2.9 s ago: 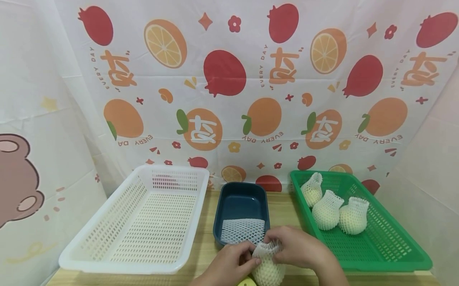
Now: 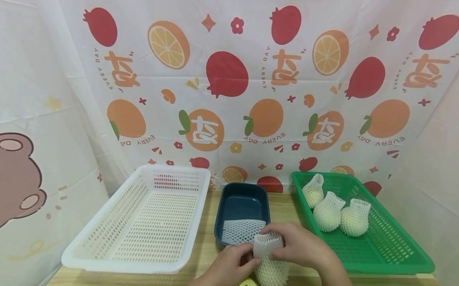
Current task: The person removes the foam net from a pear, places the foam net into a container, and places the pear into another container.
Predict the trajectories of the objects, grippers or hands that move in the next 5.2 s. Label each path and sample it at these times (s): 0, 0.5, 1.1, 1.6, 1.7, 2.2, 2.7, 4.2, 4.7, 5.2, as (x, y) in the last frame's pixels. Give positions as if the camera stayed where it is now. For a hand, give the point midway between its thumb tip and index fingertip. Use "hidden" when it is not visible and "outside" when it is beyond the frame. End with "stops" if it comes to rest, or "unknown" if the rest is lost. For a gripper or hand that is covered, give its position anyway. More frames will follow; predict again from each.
white foam net: (270, 257) (271, 256) (270, 256) (270, 256) (270, 256) (270, 256) (270, 256) (261, 234) (249, 216) (253, 202)
left hand: (247, 263) (247, 263) (247, 263) (247, 264) (246, 264) (247, 264) (246, 264) (241, 244) (233, 230) (234, 234)
right hand: (253, 248) (253, 249) (253, 248) (254, 248) (254, 248) (254, 248) (254, 248) (251, 233) (259, 219) (260, 211)

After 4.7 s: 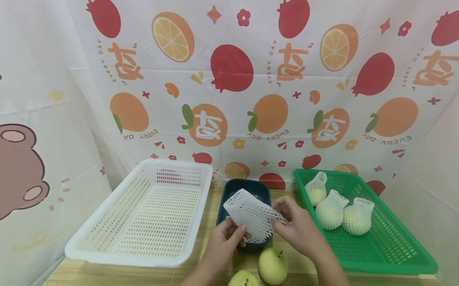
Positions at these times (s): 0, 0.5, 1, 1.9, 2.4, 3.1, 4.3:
yellow pear: (244, 280) (244, 280) (244, 280) outside (244, 282) (167, 225) (172, 243)
yellow pear: (273, 265) (273, 265) (273, 265) (273, 265) (275, 265) (266, 281) (249, 284)
white foam net: (251, 213) (256, 199) (247, 202) (248, 220) stops
left hand: (235, 226) (236, 230) (245, 248) outside outside (165, 228) (209, 238)
right hand: (261, 216) (263, 208) (256, 209) (256, 229) (257, 259) (245, 282) (230, 273)

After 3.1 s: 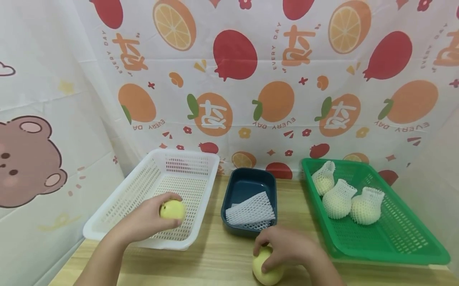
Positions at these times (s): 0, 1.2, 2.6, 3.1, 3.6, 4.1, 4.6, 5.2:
yellow pear: (172, 211) (175, 228) stops
yellow pear: (268, 266) (251, 268) (150, 203) (144, 218) (148, 226) stops
white foam net: (251, 210) (251, 210) (250, 211) (251, 189) (252, 199) (255, 196) stops
left hand: (171, 215) (213, 225) (149, 199) (139, 213) (141, 219) (142, 208) (182, 200) (284, 228)
right hand: (247, 266) (232, 258) (248, 212) (255, 192) (245, 206) (255, 199) (296, 188) (329, 187)

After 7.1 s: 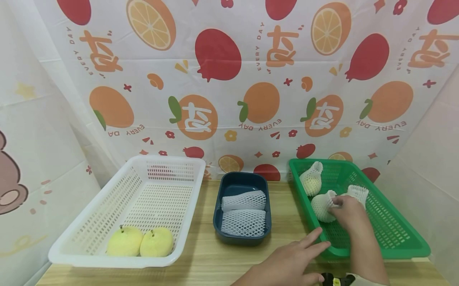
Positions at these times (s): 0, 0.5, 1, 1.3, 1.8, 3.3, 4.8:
yellow pear: (323, 208) (328, 215) (333, 205) (321, 207) (298, 235) (240, 268) (240, 272)
white foam net: (326, 204) (330, 210) (337, 200) (326, 202) (300, 226) (241, 264) (240, 264)
left hand: (317, 262) (316, 260) (311, 244) (301, 221) (295, 227) (235, 267) (235, 254)
right hand: (320, 206) (322, 201) (332, 193) (323, 193) (285, 225) (233, 261) (231, 256)

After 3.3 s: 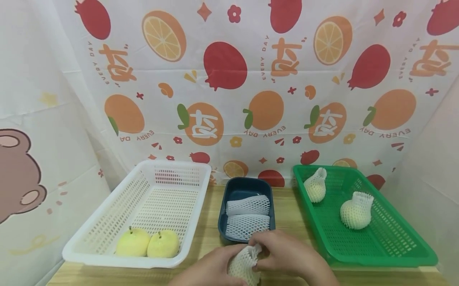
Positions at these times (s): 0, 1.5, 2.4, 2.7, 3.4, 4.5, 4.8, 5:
white foam net: (246, 263) (246, 263) (243, 260) (243, 259) (245, 256) (245, 246) stops
left hand: (240, 269) (240, 256) (240, 259) (239, 256) (239, 257) (238, 255) stops
right hand: (238, 263) (236, 258) (236, 255) (235, 253) (237, 259) (233, 248) (235, 253) (236, 252)

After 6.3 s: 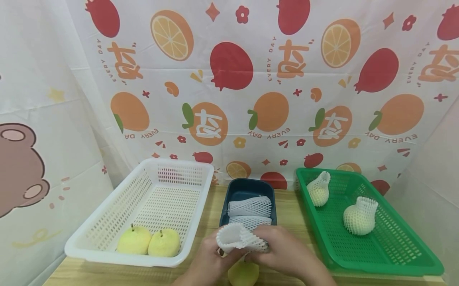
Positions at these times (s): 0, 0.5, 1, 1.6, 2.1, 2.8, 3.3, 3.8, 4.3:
yellow pear: (244, 273) (244, 273) (244, 273) (244, 273) (245, 271) (245, 269) (246, 271) (249, 277) (205, 245)
white foam net: (240, 239) (235, 244) (230, 241) (235, 216) (250, 189) (251, 192) stops
left hand: (234, 243) (229, 247) (230, 242) (230, 236) (243, 268) (242, 271) (245, 270) (245, 271) (195, 228)
right hand: (231, 255) (226, 255) (226, 255) (241, 219) (254, 194) (254, 191) (246, 204) (246, 200) (242, 208)

